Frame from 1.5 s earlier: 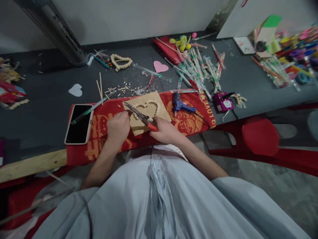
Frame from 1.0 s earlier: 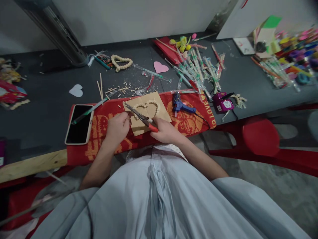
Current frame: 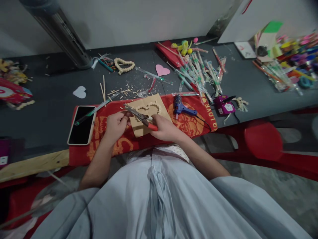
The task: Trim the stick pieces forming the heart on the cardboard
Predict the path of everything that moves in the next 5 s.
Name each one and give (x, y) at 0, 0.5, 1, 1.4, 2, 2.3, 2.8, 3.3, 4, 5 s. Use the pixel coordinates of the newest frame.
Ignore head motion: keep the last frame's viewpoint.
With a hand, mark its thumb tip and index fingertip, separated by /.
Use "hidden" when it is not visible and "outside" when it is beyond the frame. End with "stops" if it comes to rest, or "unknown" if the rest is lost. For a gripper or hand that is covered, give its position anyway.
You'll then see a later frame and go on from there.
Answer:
red and white handled shears: (141, 118) (141, 118) (142, 118) (142, 118) (134, 115) (134, 113) (134, 112) (133, 115) stops
thin wooden stick: (126, 118) (122, 131) (130, 115) (129, 116) (117, 115) (116, 115) (112, 110) (116, 113) (117, 115) (117, 116)
left hand: (130, 114)/(131, 121) (132, 116)/(131, 121) (128, 119)/(130, 121) (127, 119)/(128, 123) (120, 113)/(120, 121) (120, 109)/(119, 119) (115, 107)/(119, 106) (119, 113)/(121, 116) (120, 114)/(120, 118) (120, 115)/(119, 121)
right hand: (152, 130)/(151, 124) (154, 130)/(152, 123) (153, 130)/(153, 126) (154, 131)/(154, 127) (146, 127)/(146, 121) (143, 125)/(144, 121) (145, 125)/(146, 119) (145, 128)/(146, 122) stops

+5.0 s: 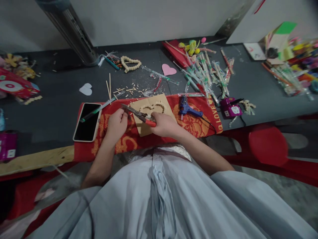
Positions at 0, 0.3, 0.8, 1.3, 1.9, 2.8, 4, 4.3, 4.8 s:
thin wooden stick: (123, 114) (126, 111) (127, 115) (127, 114) (124, 118) (125, 124) (126, 117) stops
left hand: (126, 114)/(124, 119) (125, 114)/(128, 115) (125, 119)/(128, 120) (126, 116)/(128, 120) (128, 116)/(127, 124) (131, 115)/(131, 121) (129, 117)/(129, 122) (130, 116)/(131, 121) (130, 114)/(127, 123)

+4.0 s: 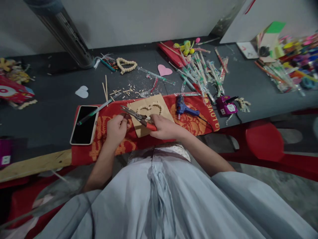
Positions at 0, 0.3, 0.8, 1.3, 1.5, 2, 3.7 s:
red and white handled shears: (140, 118) (139, 118) (140, 118) (141, 111) (141, 112) (138, 111) (133, 104)
thin wooden stick: (124, 118) (124, 118) (123, 118) (119, 110) (121, 112) (129, 140) hidden
left hand: (126, 119)/(127, 124) (127, 118)/(128, 122) (127, 116)/(125, 124) (122, 110)/(125, 115) (126, 110)/(128, 115) (141, 114)/(138, 122) (139, 115)/(138, 119)
right hand: (151, 132)/(150, 124) (151, 131)/(150, 124) (151, 130)/(151, 126) (148, 122)/(150, 122) (148, 123)/(151, 121) (141, 121)/(147, 123) (146, 114)/(144, 114)

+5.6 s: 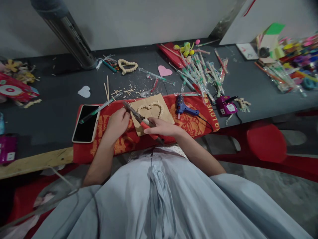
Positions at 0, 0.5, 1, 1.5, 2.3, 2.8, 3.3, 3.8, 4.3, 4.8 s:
right hand: (142, 132)/(149, 128) (144, 132)/(150, 128) (144, 131)/(148, 128) (147, 132)/(149, 125) (151, 131)/(153, 125) (150, 132)/(152, 126) (149, 132)/(151, 127) (152, 133)/(152, 125) stops

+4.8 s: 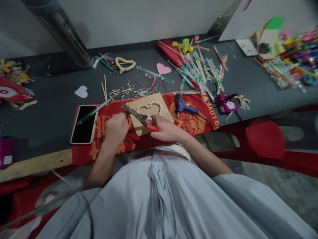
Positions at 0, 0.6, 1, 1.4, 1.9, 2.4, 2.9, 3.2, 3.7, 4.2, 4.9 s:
thin wooden stick: (126, 116) (122, 119) (123, 117) (123, 117) (121, 129) (122, 127) (122, 116) (119, 118) (119, 118) (119, 119) (121, 131)
left hand: (124, 119)/(124, 124) (129, 115)/(132, 118) (129, 114)/(131, 120) (129, 114)/(127, 123) (129, 116)/(129, 120) (129, 115)/(130, 119) (124, 117)/(121, 124) (125, 115)/(125, 121) (127, 113)/(129, 118) (128, 114)/(128, 119) (129, 116)/(127, 120)
right hand: (151, 132)/(150, 124) (153, 132)/(151, 123) (150, 131)/(151, 125) (150, 131)/(152, 127) (151, 130)/(148, 118) (150, 130)/(151, 123) (149, 130)/(151, 124) (150, 129)/(148, 118) (149, 129)/(149, 121) stops

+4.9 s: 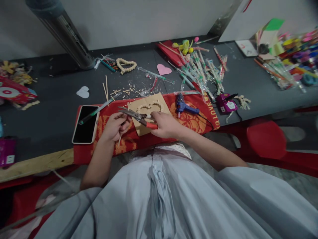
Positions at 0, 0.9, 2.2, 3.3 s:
red and white handled shears: (139, 118) (140, 115) (144, 109) (143, 110)
thin wooden stick: (122, 131) (121, 119) (117, 110) hidden
left hand: (131, 115)/(129, 119) (126, 115)/(127, 123) (120, 108)/(124, 111) (148, 118)/(142, 125)
right hand: (151, 129)/(151, 121) (153, 128)/(151, 116) (149, 118)/(152, 118) (148, 119)/(152, 124)

